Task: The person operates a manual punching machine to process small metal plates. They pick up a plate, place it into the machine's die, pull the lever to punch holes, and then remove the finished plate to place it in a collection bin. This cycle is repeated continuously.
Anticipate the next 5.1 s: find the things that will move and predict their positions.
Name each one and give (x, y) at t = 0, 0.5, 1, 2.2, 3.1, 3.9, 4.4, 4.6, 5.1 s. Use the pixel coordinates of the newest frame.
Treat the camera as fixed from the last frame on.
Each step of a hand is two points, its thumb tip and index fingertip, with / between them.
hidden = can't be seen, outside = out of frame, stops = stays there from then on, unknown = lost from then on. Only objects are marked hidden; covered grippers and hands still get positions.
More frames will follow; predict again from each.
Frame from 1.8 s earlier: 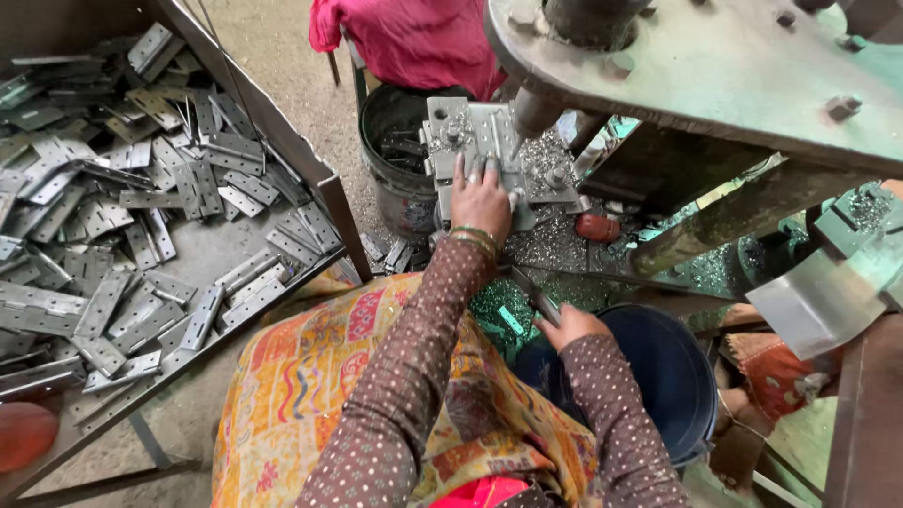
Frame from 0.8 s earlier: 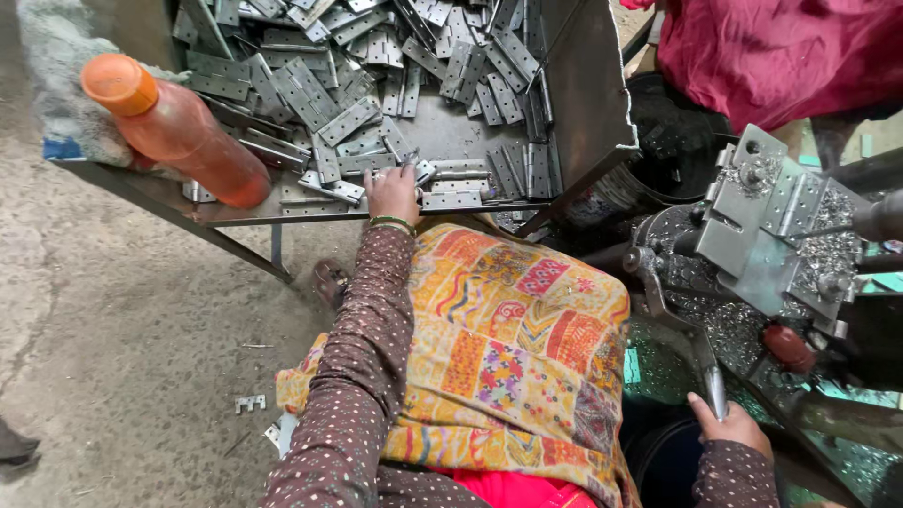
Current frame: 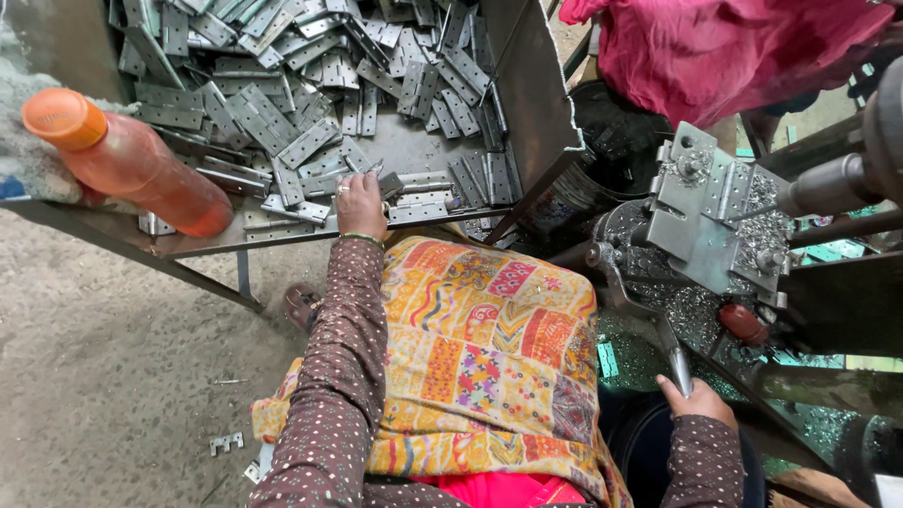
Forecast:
metal machine lever: (669, 343) (671, 346) (674, 352) (679, 353) (678, 354) (727, 386) stops
perforated steel hinge: (375, 189) (456, 185) (704, 234) (688, 243) (702, 239) (700, 246) (687, 245) (683, 241) (678, 238)
left hand: (372, 198)/(373, 175) (462, 201)/(459, 174) (678, 244)/(702, 226) (674, 247)/(675, 227) (663, 249)/(689, 229) (643, 253)/(690, 237) (678, 259)/(685, 241) (677, 243)/(686, 225) (662, 227)/(657, 205)
right hand: (660, 377)/(677, 398) (659, 382)/(676, 396) (656, 383)/(675, 397) (657, 379)/(676, 393) (659, 380)/(681, 387) (684, 321)/(698, 318) (685, 247)/(669, 260) (680, 248)/(667, 259) (678, 254)/(679, 275)

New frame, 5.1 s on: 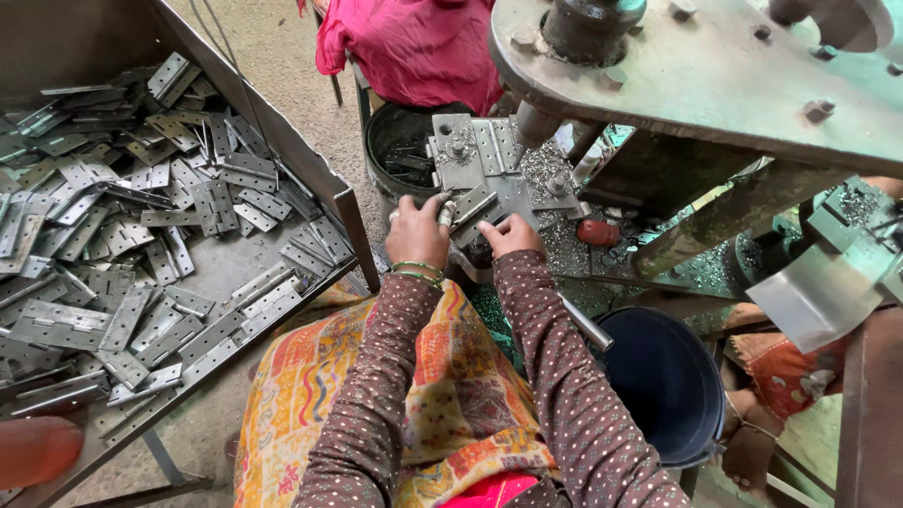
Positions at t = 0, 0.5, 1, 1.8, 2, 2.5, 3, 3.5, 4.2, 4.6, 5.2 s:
metal machine lever: (569, 308) (552, 299) (541, 297) (529, 314) (532, 313) (530, 312) (533, 310) (548, 301) (551, 301) (547, 298) (540, 316)
perforated steel hinge: (474, 214) (512, 218) (505, 196) (500, 178) (499, 180) (497, 163) (497, 141) (533, 236) (515, 205) (515, 212) (511, 199)
left hand: (450, 217)/(439, 201) (526, 256)/(509, 237) (518, 219)/(504, 206) (506, 203)/(500, 192) (508, 212)/(501, 209) (501, 209)/(495, 208) (503, 194)/(498, 199) (531, 258)/(527, 249) (508, 223)/(503, 205) (536, 249)/(501, 232) (546, 243)/(532, 220)
right hand: (484, 226)/(499, 240) (556, 323)/(584, 320) (547, 334)/(568, 335) (532, 337)/(550, 335) (533, 338)/(552, 334) (533, 343)/(550, 344) (530, 338)/(552, 341) (556, 305)/(577, 295) (563, 302)/(582, 297) (561, 304)/(576, 301) (529, 336)/(548, 336)

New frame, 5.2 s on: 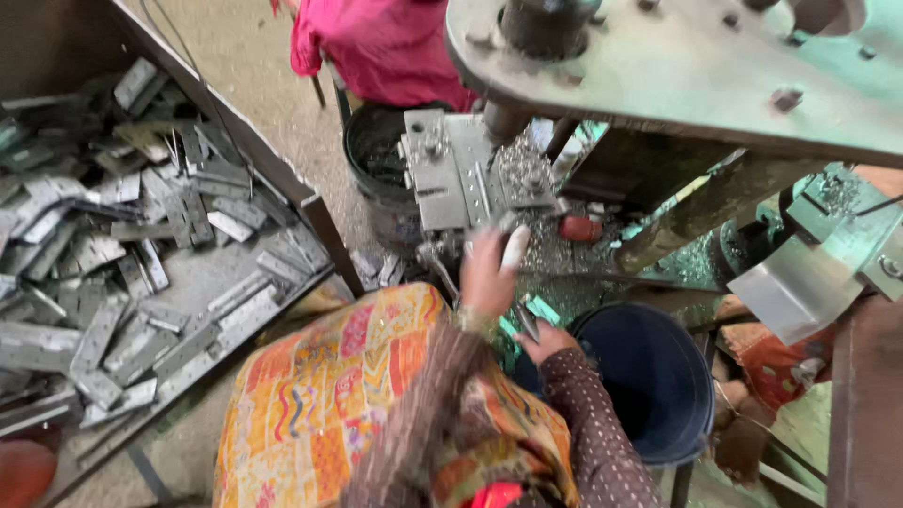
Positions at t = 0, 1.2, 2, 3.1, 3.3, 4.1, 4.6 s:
metal machine lever: (522, 312) (520, 308) (515, 293) (511, 309) (507, 310) (474, 299) (472, 302)
perforated steel hinge: (483, 193) (480, 178) (477, 169) (471, 147) (476, 133) (491, 137) (491, 137)
perforated steel hinge: (99, 334) (99, 334) (99, 334) (99, 334) (99, 334) (78, 351) (80, 350)
left hand: (520, 238)/(506, 214) (493, 214)/(484, 211) (482, 203)/(476, 192) (489, 189)/(474, 178) (493, 201)/(484, 200) (131, 358)/(120, 341) (96, 354)/(96, 340)
right hand: (512, 332)/(534, 332) (516, 332)/(537, 331) (523, 330)/(545, 327) (520, 334)/(540, 336) (523, 338)/(539, 337) (561, 311)/(591, 318) (562, 314)/(591, 321)

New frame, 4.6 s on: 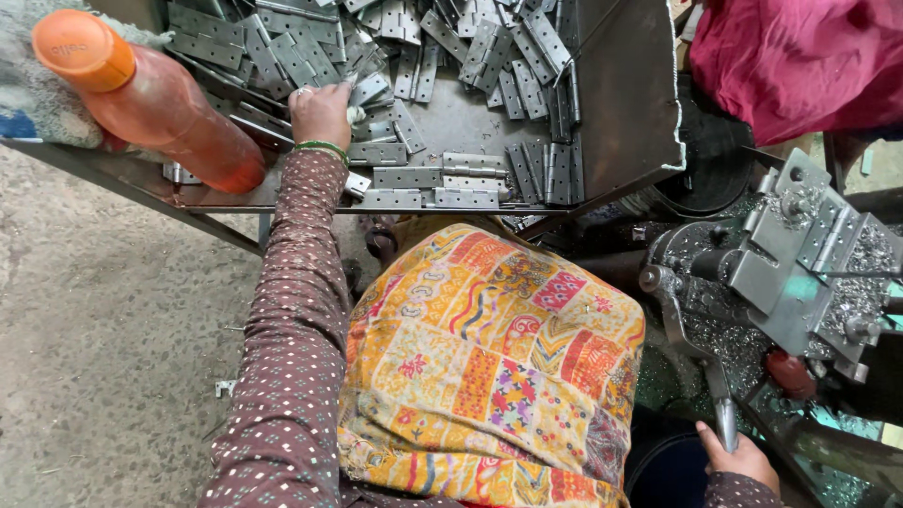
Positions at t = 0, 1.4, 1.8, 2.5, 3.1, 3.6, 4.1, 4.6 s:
metal machine lever: (715, 381) (716, 395) (721, 393) (774, 374) stops
perforated steel hinge: (353, 96) outside outside (891, 455) (902, 501) (899, 500) outside outside
left hand: (338, 100)/(346, 88) (777, 309)/(811, 282) (755, 296)/(813, 273) (802, 432)/(819, 386) (788, 472)/(798, 428) (782, 461)/(793, 422) (775, 456)/(786, 431) (766, 453)/(788, 436)
right hand: (698, 423)/(713, 450) (698, 420)/(712, 437) (703, 419)/(718, 437) (769, 431)/(754, 424) (788, 442)/(779, 423) (778, 444)/(775, 424) (784, 446)/(782, 436) (775, 449)/(777, 432)

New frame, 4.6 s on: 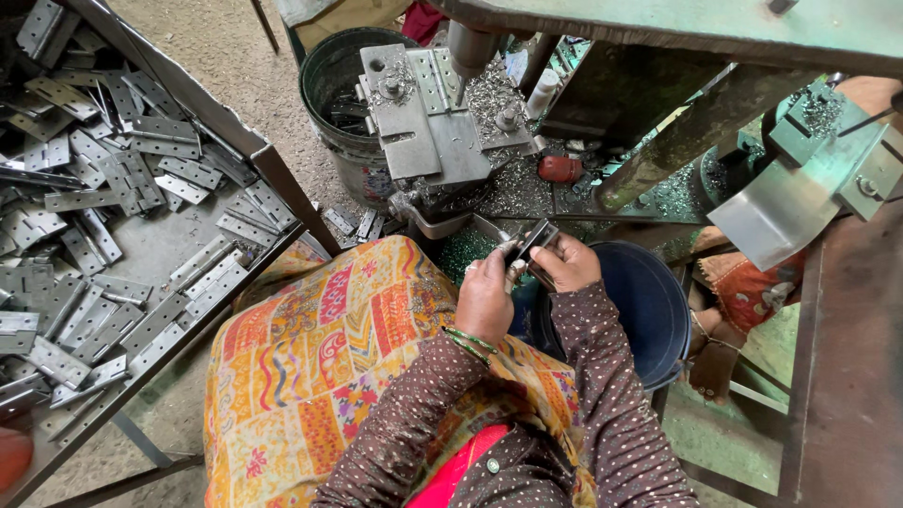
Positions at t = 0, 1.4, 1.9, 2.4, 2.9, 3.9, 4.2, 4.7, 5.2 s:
perforated steel hinge: (528, 247) (260, 298) (157, 398) (47, 409) (71, 382) (145, 356) (100, 387) (178, 359) (183, 356)
left hand: (510, 269)/(508, 245) (258, 336)/(240, 296) (171, 410)/(127, 391) (116, 429)/(47, 446) (131, 407)/(111, 402) (178, 377)/(182, 372) (137, 395)/(136, 384) (193, 381)/(197, 378) (186, 378)/(195, 374)
right hand: (536, 251)/(530, 238) (428, 277)/(425, 250) (369, 371)/(355, 351) (367, 370)/(354, 351) (369, 364)/(358, 346) (369, 362)/(359, 343) (371, 365)/(361, 347) stops

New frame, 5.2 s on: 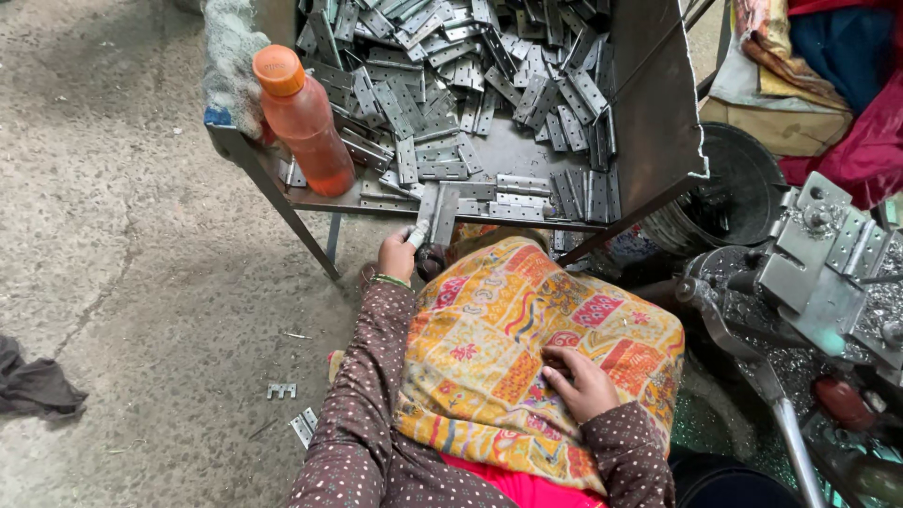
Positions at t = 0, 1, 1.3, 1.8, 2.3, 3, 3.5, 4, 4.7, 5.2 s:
metal machine lever: (769, 391) (769, 391) (769, 391) (769, 391) (732, 413) (712, 415) (684, 410) (677, 411) (696, 417) (724, 445)
perforated steel hinge: (436, 214) (529, 218) (724, 329) (842, 338) (821, 312) (832, 313) (835, 309) (825, 303) (842, 272) hidden
left hand: (422, 228)/(424, 230) (506, 233)/(507, 242) (688, 319)/(686, 323) (786, 401)/(784, 367) (785, 342)/(802, 317) (797, 341)/(786, 327) (794, 341)/(787, 328) (792, 329)/(787, 316) (801, 325)/(780, 314) (735, 272)/(727, 258)
right hand: (547, 368)/(548, 348) (533, 373)/(539, 353) (599, 395)/(613, 377) (714, 494)/(747, 483) (706, 435)/(726, 451) (691, 441)/(706, 454) (659, 437)/(672, 445) (657, 436)/(670, 448) (674, 440)/(693, 457) (664, 400)/(668, 406)

